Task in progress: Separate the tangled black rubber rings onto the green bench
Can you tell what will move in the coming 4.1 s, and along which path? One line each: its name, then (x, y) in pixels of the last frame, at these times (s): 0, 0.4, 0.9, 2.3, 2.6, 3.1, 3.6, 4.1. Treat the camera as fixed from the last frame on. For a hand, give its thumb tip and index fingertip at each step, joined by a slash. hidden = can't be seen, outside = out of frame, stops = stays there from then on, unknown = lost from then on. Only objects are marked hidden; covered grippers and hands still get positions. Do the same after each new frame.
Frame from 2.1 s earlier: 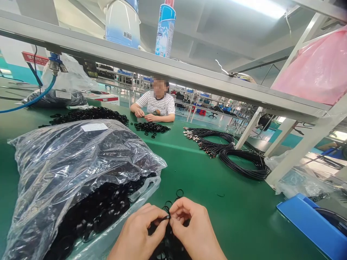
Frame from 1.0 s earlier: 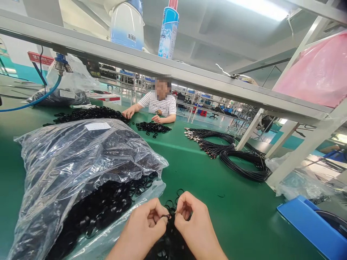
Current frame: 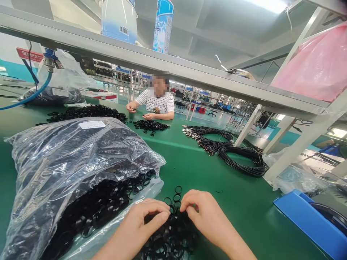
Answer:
pile of black rubber rings: (171, 235) (171, 235) (171, 235) (171, 235) (171, 235) (182, 220) (186, 223) (172, 226)
small black rubber ring cluster: hidden hidden (176, 214) (160, 219) (169, 212) hidden hidden hidden
left hand: (168, 211)/(170, 216) (165, 211)/(170, 211) (174, 220)/(177, 224) (169, 215)/(160, 216) unknown
right hand: (193, 207)/(183, 213) (180, 243)/(177, 247) (185, 216)/(178, 218) (182, 216)/(169, 210) (178, 206)/(175, 209) (193, 210)/(184, 200) (197, 207)/(185, 210) (174, 206)/(165, 207)

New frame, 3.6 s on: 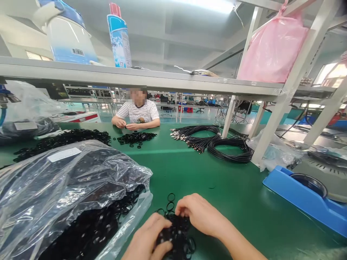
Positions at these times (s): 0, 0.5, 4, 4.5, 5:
pile of black rubber rings: (175, 235) (158, 245) (182, 200) stops
tangled bunch of black rubber rings: hidden hidden (121, 218) (146, 223) (154, 204)
left hand: (168, 240)/(176, 233) (159, 249)/(162, 237) (135, 194)/(137, 197) (161, 205)/(151, 227) (170, 196)/(168, 206)
right hand: (189, 213)/(177, 219) (164, 219)/(155, 223) (126, 239)/(128, 234) (187, 192)/(180, 191) (193, 190)/(185, 189)

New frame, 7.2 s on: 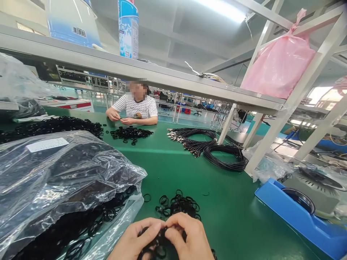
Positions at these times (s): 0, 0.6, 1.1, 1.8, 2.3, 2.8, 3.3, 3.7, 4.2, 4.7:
tangled bunch of black rubber rings: (158, 244) (150, 240) (148, 240) (153, 245) (149, 248) (153, 248) (142, 243) (143, 245) (154, 246) (153, 246)
left hand: (167, 220)/(167, 234) (165, 226)/(164, 237) (160, 216)/(155, 233) (160, 214)/(160, 243) (163, 215)/(167, 234) (152, 211)/(161, 228) (157, 214)/(154, 237) (157, 212)/(155, 234) (168, 229)/(165, 236) (161, 239)/(163, 242)
right hand: (169, 231)/(164, 232) (167, 225)/(167, 223) (168, 229)/(166, 221) (171, 227)/(164, 235) (160, 241)/(153, 239) (161, 239)/(156, 236) (180, 213)/(176, 217) (182, 223)/(175, 222) (169, 236)/(166, 233) (169, 237)/(168, 232)

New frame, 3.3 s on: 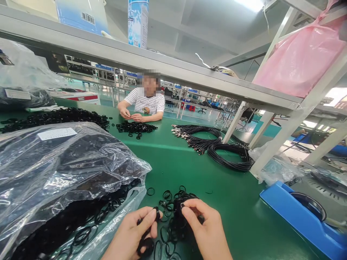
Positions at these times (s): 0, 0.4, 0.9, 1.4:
tangled bunch of black rubber rings: (146, 235) (147, 236) (158, 238) (156, 238)
left hand: (162, 208)/(157, 229) (162, 206)/(158, 227) (172, 224)/(168, 230) (165, 232)/(167, 236)
right hand: (184, 209)/(180, 212) (185, 219)/(178, 217) (172, 230)/(170, 227) (173, 231)/(172, 226)

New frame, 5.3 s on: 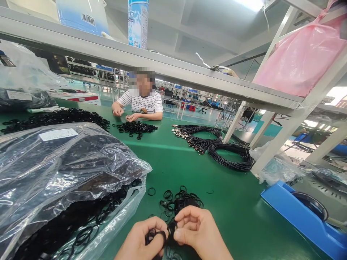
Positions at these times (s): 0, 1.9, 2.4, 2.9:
right hand: (174, 239)/(176, 223) (174, 235)/(167, 232) (177, 237)/(170, 235) (178, 237)/(175, 234)

